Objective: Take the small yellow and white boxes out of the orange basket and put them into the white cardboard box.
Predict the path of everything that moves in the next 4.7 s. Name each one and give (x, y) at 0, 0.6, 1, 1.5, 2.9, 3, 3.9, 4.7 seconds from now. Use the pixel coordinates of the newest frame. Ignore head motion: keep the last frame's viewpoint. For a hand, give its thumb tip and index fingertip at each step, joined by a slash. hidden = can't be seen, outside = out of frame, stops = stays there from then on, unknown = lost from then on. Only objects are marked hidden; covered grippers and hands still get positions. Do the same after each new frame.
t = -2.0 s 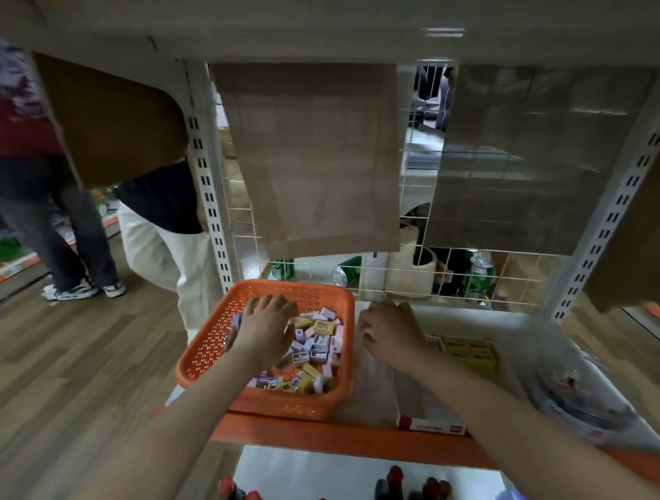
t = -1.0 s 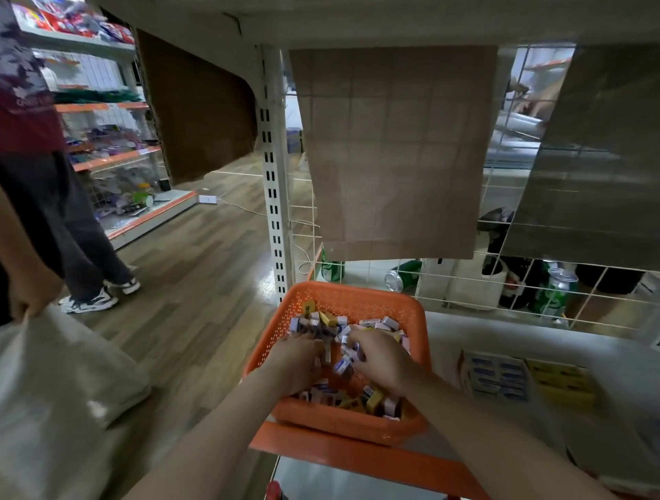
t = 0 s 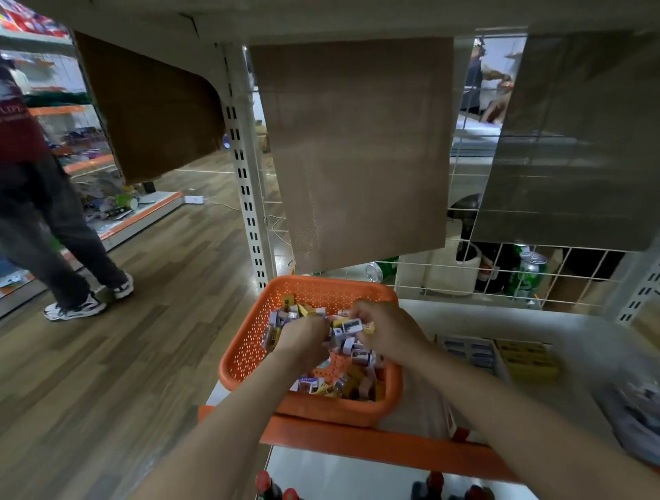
small white box with dark label: (352, 326) (502, 338) outside hidden hidden hidden hidden hidden
small white and blue box: hidden (436, 341) (526, 362) (530, 361) (492, 366) (490, 366) hidden (483, 365)
left hand: (323, 338)/(322, 336) (429, 343)/(432, 330) (528, 366)/(527, 349) (535, 368)/(530, 352) (453, 345)/(452, 325) (449, 344)/(449, 325) (405, 319)/(412, 296) (294, 336)/(301, 317)
right hand: (356, 330)/(348, 316) (500, 349)/(501, 335) outside (577, 391)/(573, 360) (487, 364)/(485, 350) (483, 361)/(479, 347) (452, 340)/(456, 342) (343, 334)/(331, 334)

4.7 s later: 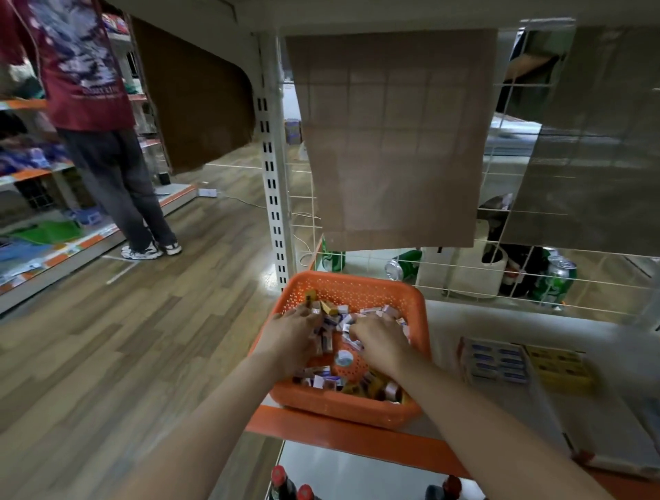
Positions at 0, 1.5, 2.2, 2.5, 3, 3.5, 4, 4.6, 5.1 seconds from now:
small white and blue box: hidden (375, 323) (450, 319) (515, 334) (531, 370) (523, 373) (514, 359) (519, 351) (524, 363)
small white and blue box: hidden hidden (373, 332) (428, 328) (463, 347) (466, 347) (483, 353) (515, 352) hidden
left hand: (319, 332)/(326, 314) (344, 344)/(347, 333) (366, 328)/(373, 320) (421, 323)/(428, 311) (451, 343)/(462, 332) (458, 346)/(467, 334) (474, 350)/(490, 313) (479, 342)/(488, 303) (472, 345)/(482, 315)
right hand: (367, 333)/(355, 332) (377, 321)/(370, 310) (448, 316)/(439, 303) (514, 337)/(507, 322) (532, 370)/(521, 357) (519, 365)/(513, 363) (486, 368)/(483, 348) (500, 357)/(505, 343) (512, 364)/(508, 347)

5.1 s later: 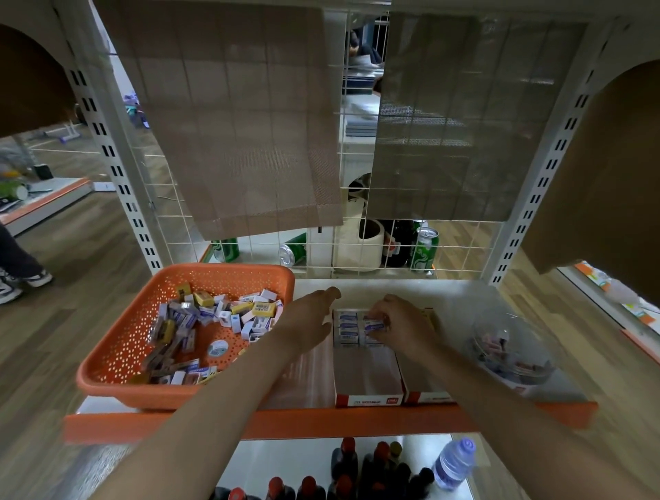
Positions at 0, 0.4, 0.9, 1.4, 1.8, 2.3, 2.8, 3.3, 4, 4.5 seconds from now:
small white and blue box: (375, 326) (374, 329) (373, 329) hidden hidden hidden (364, 339) (364, 339) (364, 339) hidden
small white and blue box: hidden hidden hidden hidden hidden hidden hidden hidden (222, 331) (269, 304)
left hand: (331, 316)/(341, 287) (330, 313)/(342, 285) (326, 315)/(336, 288) (327, 314)/(339, 287) (323, 309)/(334, 283) (232, 300)/(239, 279) (166, 320)/(185, 302) (161, 328)/(181, 309) (192, 332)/(208, 317) (209, 317)/(221, 307)
right hand: (368, 328)/(367, 313) (369, 323)/(366, 310) (364, 336)/(368, 322) (351, 348)/(346, 340) (349, 340)/(343, 336) (297, 292)/(300, 293) (211, 342)/(203, 335) (195, 357)/(196, 353) (228, 327)/(230, 322) (270, 304)/(270, 293)

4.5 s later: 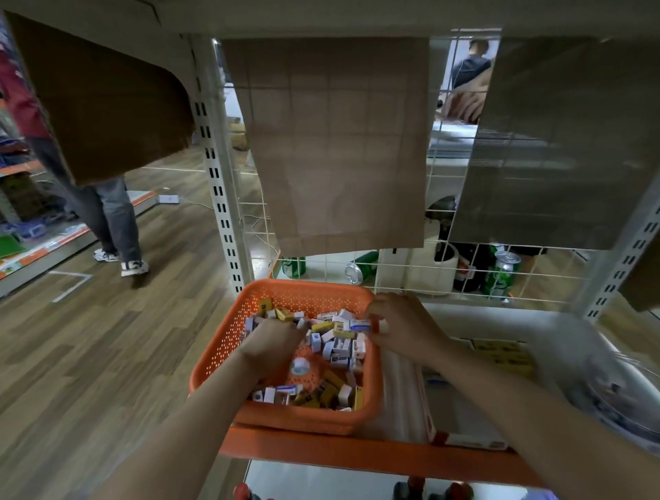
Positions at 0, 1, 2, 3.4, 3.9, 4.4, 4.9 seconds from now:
small white and blue box: (360, 327) (442, 372) (437, 366) (437, 372) stops
small white and blue box: hidden (418, 346) (424, 351) (466, 350) (459, 357) (461, 360) (462, 366)
left hand: (295, 334)/(305, 325) (416, 340)/(410, 331) (425, 344)/(420, 334) (423, 346)/(427, 326) stops
right hand: (361, 327)/(358, 315) (458, 377)/(450, 370) (437, 372)/(449, 369) (453, 356)/(457, 346) (452, 365)/(447, 351) (456, 368)/(453, 360) (450, 370)/(439, 358)

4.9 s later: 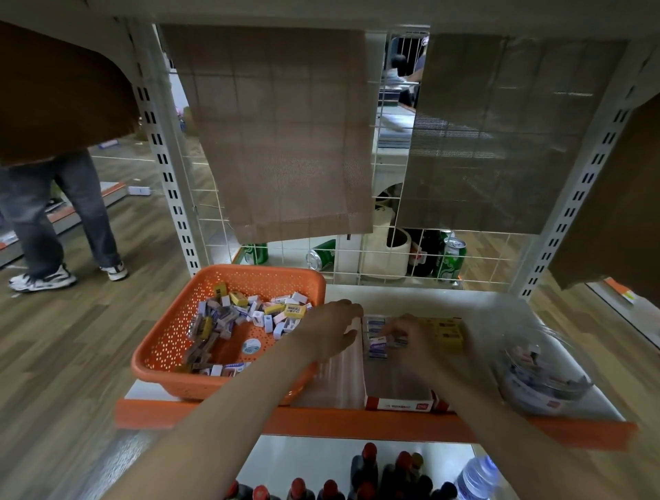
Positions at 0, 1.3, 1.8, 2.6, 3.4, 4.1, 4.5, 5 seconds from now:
small white and blue box: hidden hidden hidden (263, 328) (283, 321) (307, 307) (371, 310) (406, 346)
left hand: (358, 322)/(365, 306) (278, 299)/(292, 282) (208, 331)/(221, 327) (210, 333)/(212, 326) (222, 330)/(223, 322) (226, 334)/(222, 324) (292, 299)/(292, 285) (365, 317)/(365, 306)
right hand: (388, 344)/(379, 333) (311, 309)/(308, 303) (247, 355)/(240, 351) (259, 340)/(257, 322) (276, 325)/(268, 313) (300, 314)/(296, 303) (367, 313)/(367, 303) (400, 348)/(399, 339)

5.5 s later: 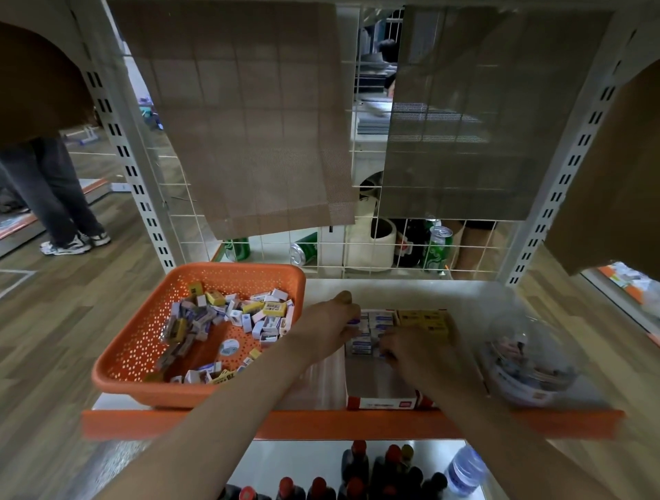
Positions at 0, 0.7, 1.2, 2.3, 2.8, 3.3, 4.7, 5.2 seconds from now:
small white and blue box: (354, 322) (367, 326) (394, 313) (384, 343) (384, 337) (385, 331) stops
small yellow box: hidden hidden hidden hidden hidden hidden (336, 300) (433, 327)
small white box: hidden hidden hidden hidden hidden hidden (241, 308) (352, 320)
left hand: (359, 325)/(358, 314) (361, 327)/(361, 316) (351, 325)/(357, 308) (349, 324)/(359, 306) (260, 291)/(272, 278) (182, 330)/(191, 325) (264, 328)/(240, 318) (362, 334)/(356, 309)
right hand: (383, 342)/(376, 336) (361, 341)/(363, 326) (387, 319)/(396, 311) (377, 336)/(371, 326) (343, 322)/(343, 321) (223, 379)/(213, 359) (321, 311)/(323, 299) (430, 342)/(421, 318)

